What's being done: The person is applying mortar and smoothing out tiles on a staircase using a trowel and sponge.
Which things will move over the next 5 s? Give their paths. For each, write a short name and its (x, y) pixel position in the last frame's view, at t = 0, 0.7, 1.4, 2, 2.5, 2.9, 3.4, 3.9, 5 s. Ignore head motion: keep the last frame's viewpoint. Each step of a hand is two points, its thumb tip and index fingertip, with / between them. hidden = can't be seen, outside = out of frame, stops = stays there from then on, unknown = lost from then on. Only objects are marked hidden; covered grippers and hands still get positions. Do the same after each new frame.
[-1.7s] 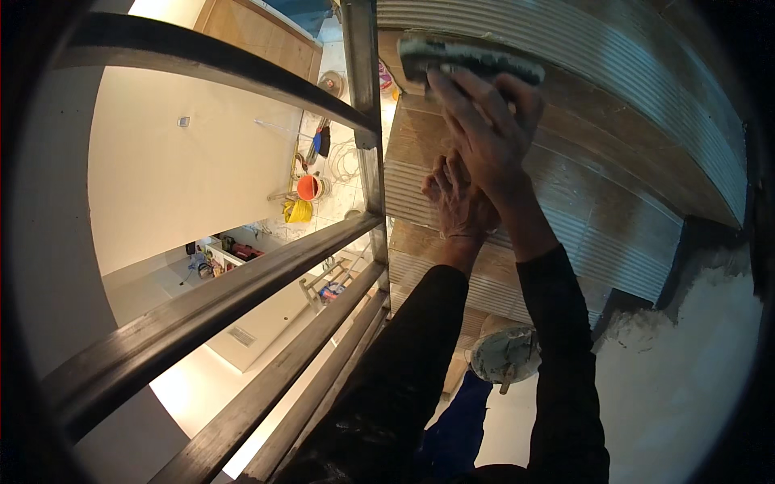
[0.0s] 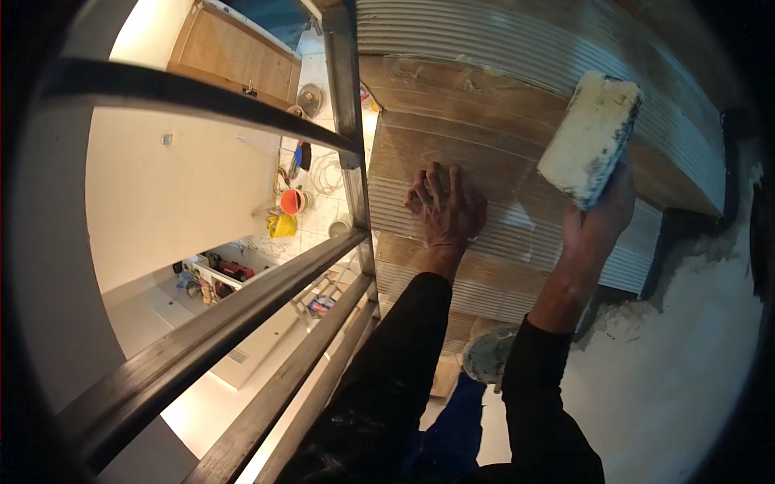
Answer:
black rubber grout float with pale pad: (590, 138) (485, 118) (419, 114) (622, 8) hidden hidden hidden hidden hidden
right hand: (606, 150)/(605, 129) (472, 152)/(468, 121) (427, 140)/(442, 108) (611, 52)/(623, 13) unknown

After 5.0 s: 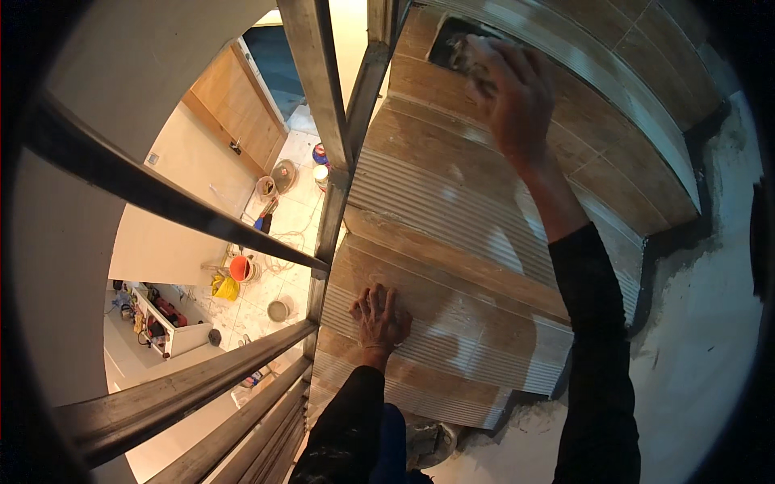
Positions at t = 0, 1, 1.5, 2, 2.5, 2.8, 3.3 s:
black rubber grout float with pale pad: (467, 51) (443, 139) (448, 136) (508, 94) (490, 107) (527, 70) (481, 100)
left hand: (405, 315)/(392, 290) (392, 310)/(384, 288) (416, 93)/(400, 73) (427, 164)/(416, 148) (434, 166)/(418, 155) (438, 170)/(420, 160) (438, 172)/(415, 156)
right hand: (465, 81)/(463, 47) (472, 122)/(433, 119) (483, 115)/(440, 110) (518, 113)/(526, 81) (490, 127)/(499, 100) (518, 70)/(546, 66) (476, 117)/(493, 88)

